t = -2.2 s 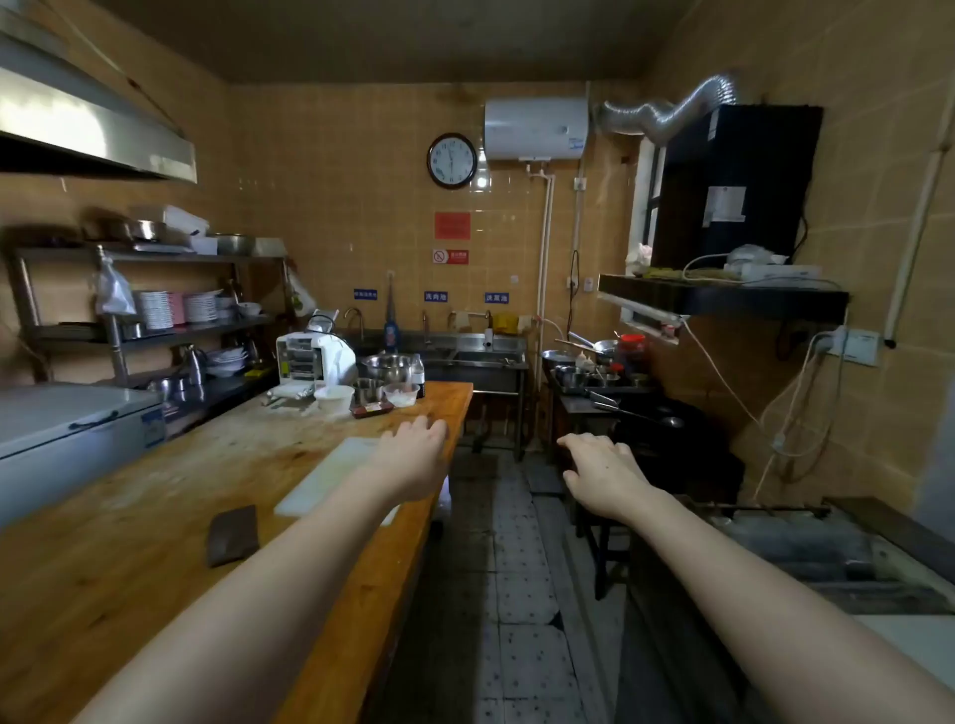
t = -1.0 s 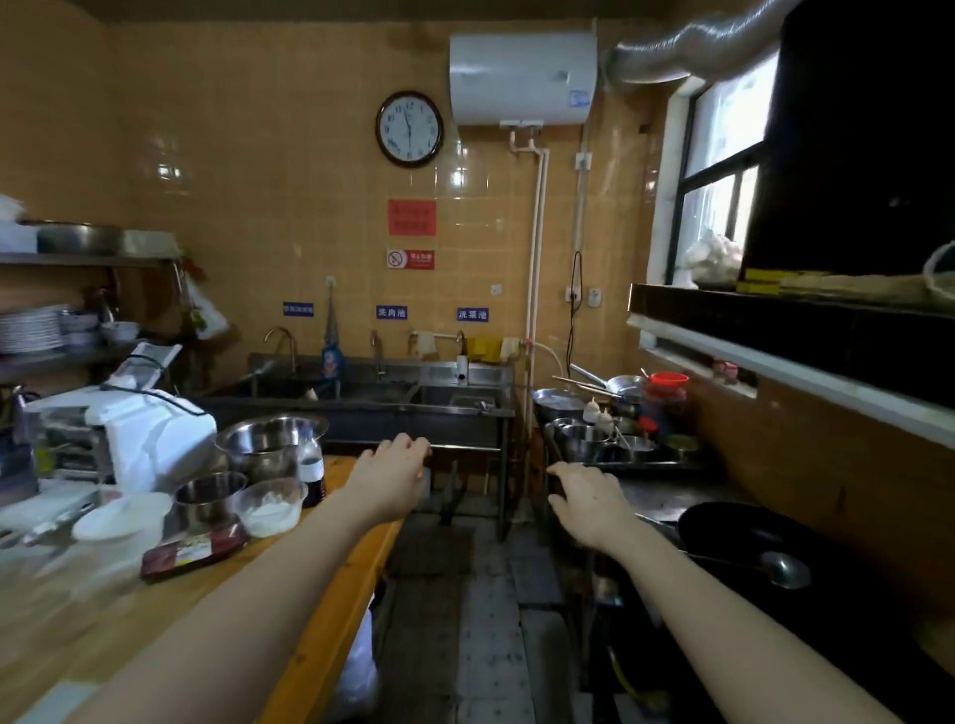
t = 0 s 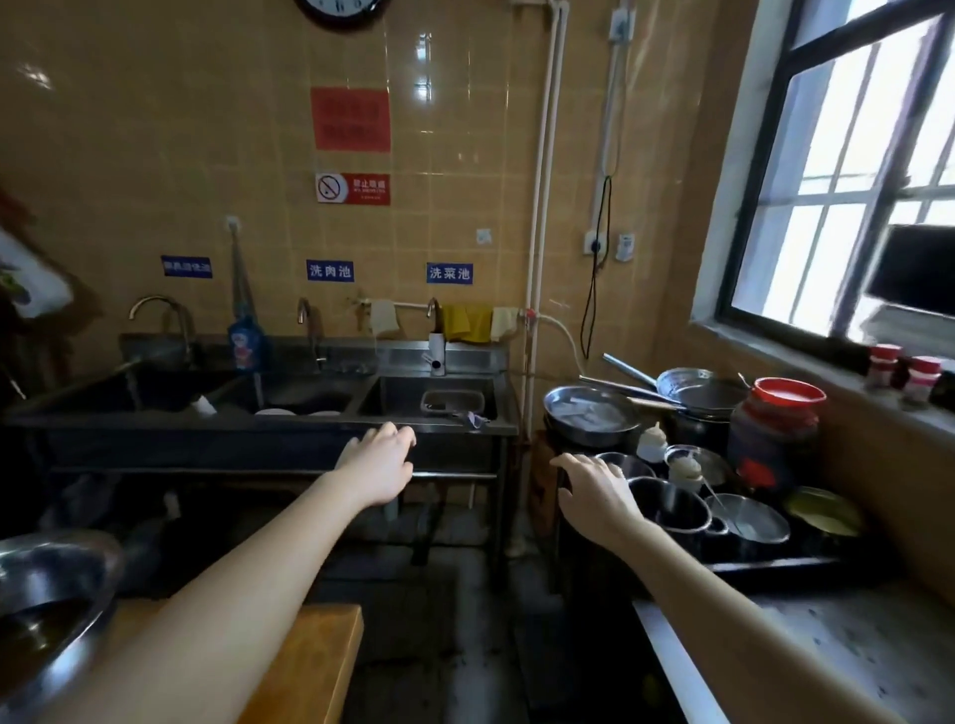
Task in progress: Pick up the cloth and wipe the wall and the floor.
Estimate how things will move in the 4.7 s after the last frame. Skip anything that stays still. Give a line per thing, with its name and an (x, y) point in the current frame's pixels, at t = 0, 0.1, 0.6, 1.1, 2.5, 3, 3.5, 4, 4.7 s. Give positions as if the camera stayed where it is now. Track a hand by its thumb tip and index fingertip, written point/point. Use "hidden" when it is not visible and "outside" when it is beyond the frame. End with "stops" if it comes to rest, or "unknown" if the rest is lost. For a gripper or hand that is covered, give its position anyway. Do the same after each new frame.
gray cleaning cloth: (473, 419) (473, 419) (473, 419) (473, 419) (488, 413) (550, 420) (666, 460) (840, 534) outside
left hand: (410, 459)/(411, 439) (422, 441)/(422, 426) (451, 388)/(451, 382) (430, 385)/(431, 381) (449, 395)/(452, 394) (509, 405)/(513, 404) (601, 430)/(605, 427) (717, 472)/(725, 469) (849, 493)/(864, 489)
right hand: (565, 487)/(553, 461) (555, 459)/(543, 435) (525, 397)/(515, 386) (491, 395)/(483, 390) (499, 416)/(491, 409) (562, 428)/(553, 417) (681, 470)/(673, 455) (852, 553)/(851, 534) outside

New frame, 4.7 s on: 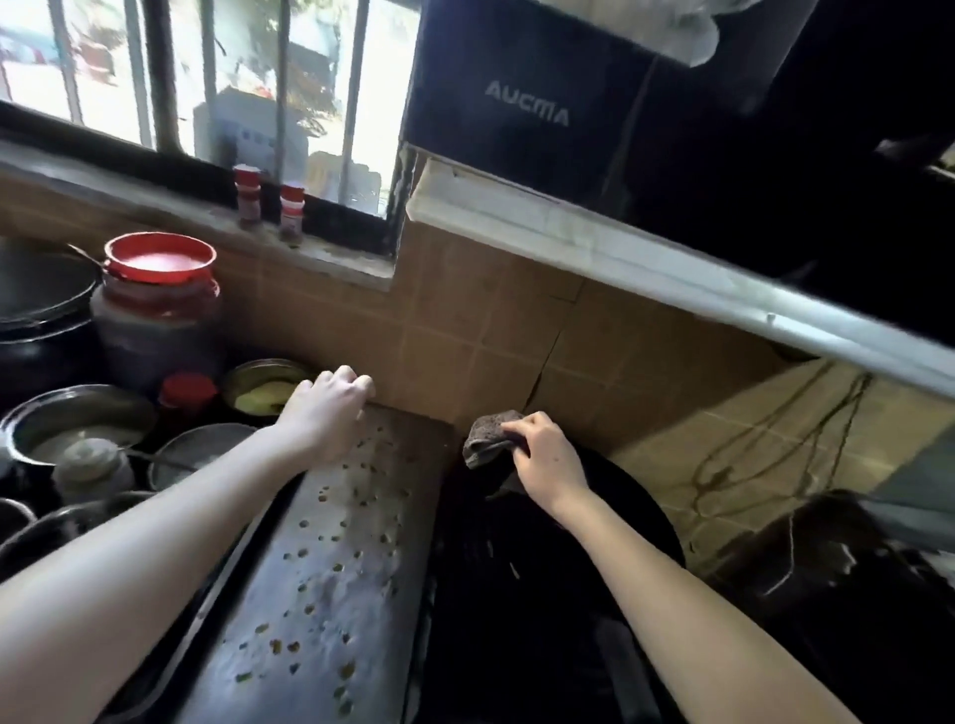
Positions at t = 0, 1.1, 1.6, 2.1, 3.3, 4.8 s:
gray cleaning cloth: (489, 437) (594, 365) (605, 316) (579, 284) (575, 301) (550, 387)
left hand: (364, 405)/(368, 389) (534, 387)/(529, 352) (523, 376)/(524, 344) (514, 377)/(514, 349) (562, 379)/(559, 360) (522, 411)/(515, 392)
right hand: (519, 444)/(502, 422) (620, 363)/(598, 348) (618, 304)/(606, 290) (594, 278)/(579, 260) (590, 306)/(578, 279) (572, 381)/(548, 365)

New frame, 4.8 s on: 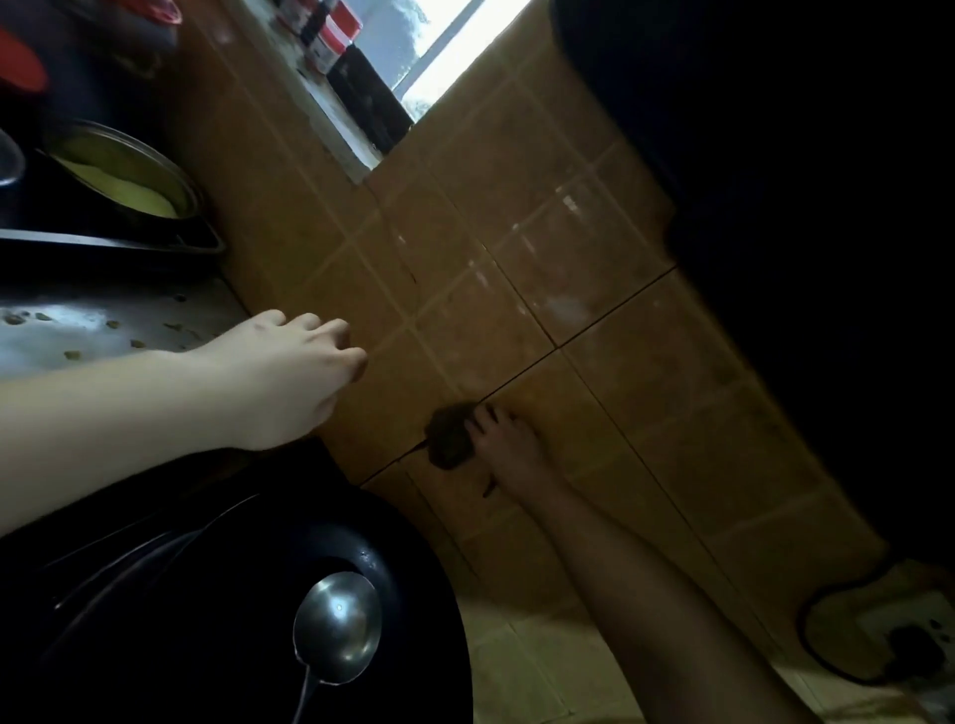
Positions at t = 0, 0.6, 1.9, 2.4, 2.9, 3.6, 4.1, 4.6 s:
gray cleaning cloth: (451, 434) (498, 241) (594, 586) (607, 614) (621, 642) (538, 576) (555, 401) (472, 528)
left hand: (357, 385)/(374, 357) (243, 321)/(264, 299) (475, 562)/(478, 523) (483, 568)/(494, 532) (494, 609)/(500, 577) (445, 575)/(459, 540) (391, 530)/(407, 499) (322, 498)/(344, 471)
right hand: (488, 456)/(473, 414) (520, 281)/(527, 244) (632, 614)/(609, 563) unknown

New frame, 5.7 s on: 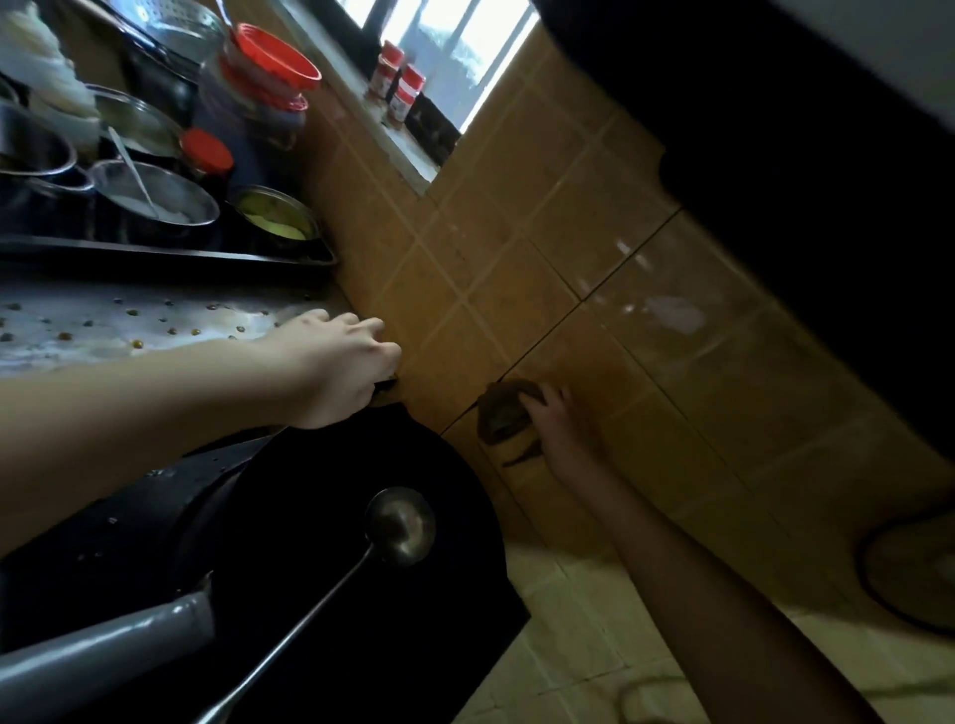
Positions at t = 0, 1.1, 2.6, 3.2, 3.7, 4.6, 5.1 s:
gray cleaning cloth: (504, 412) outside outside outside outside outside outside
left hand: (384, 370)/(396, 360) outside outside outside outside outside outside
right hand: (526, 410)/(519, 389) outside outside outside outside outside outside

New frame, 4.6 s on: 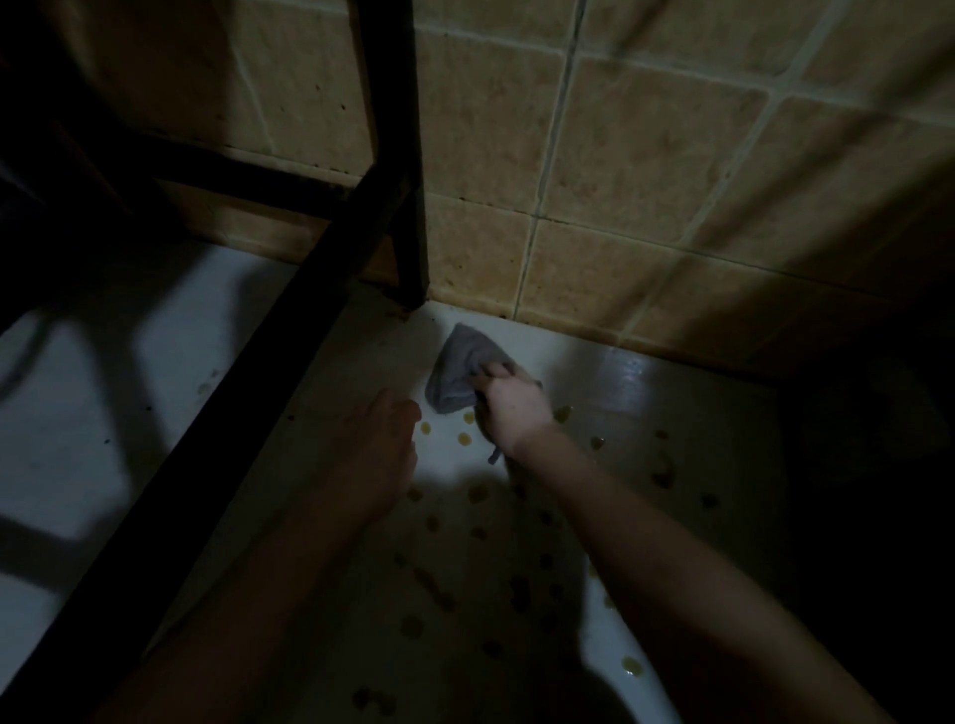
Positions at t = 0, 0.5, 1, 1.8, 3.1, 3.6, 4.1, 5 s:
gray cleaning cloth: (464, 369) (529, 360) (494, 422) (596, 451) (415, 540) (648, 544) (656, 605) (401, 682)
left hand: (412, 438)/(411, 411) (404, 465)/(409, 432) (389, 490)/(394, 454) (440, 490)/(448, 470) (325, 581)/(325, 542) unknown
right hand: (483, 399)/(465, 374) (547, 383)/(534, 370) (518, 441)/(500, 423) (632, 495)/(616, 467) (467, 573)/(424, 549) (683, 599)/(664, 562) (655, 661)/(639, 633) (456, 711)/(413, 695)

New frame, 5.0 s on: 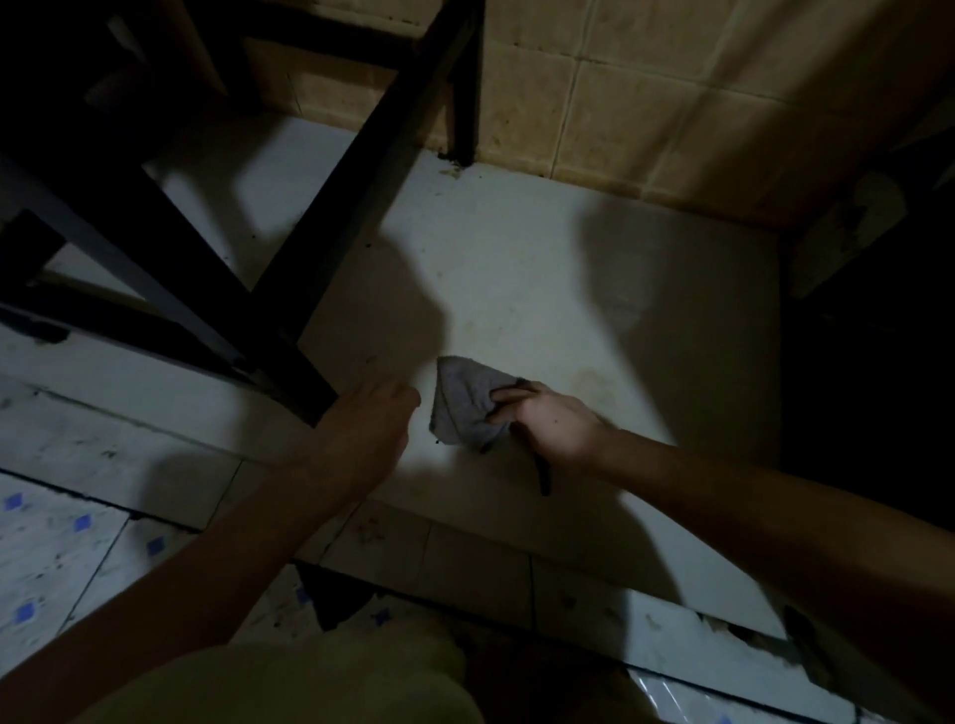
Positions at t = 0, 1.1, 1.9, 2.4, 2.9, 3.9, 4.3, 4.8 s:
gray cleaning cloth: (472, 403) (613, 434) (467, 456) (605, 478) (633, 487) (493, 345) (507, 292) (509, 285)
left hand: (402, 419)/(410, 403) (443, 431)/(450, 427) (391, 444)/(399, 431) (485, 425)/(488, 415) (489, 427)/(497, 410) (397, 413)/(408, 392) (408, 396)/(425, 375) (427, 371)/(433, 345)
right hand: (513, 419)/(480, 414) (609, 483)/(602, 454) (511, 474)/(483, 469) (651, 522)/(621, 491) (640, 549)/(628, 504) (509, 384)/(501, 354) (531, 305)/(518, 295) (526, 319)/(512, 300)

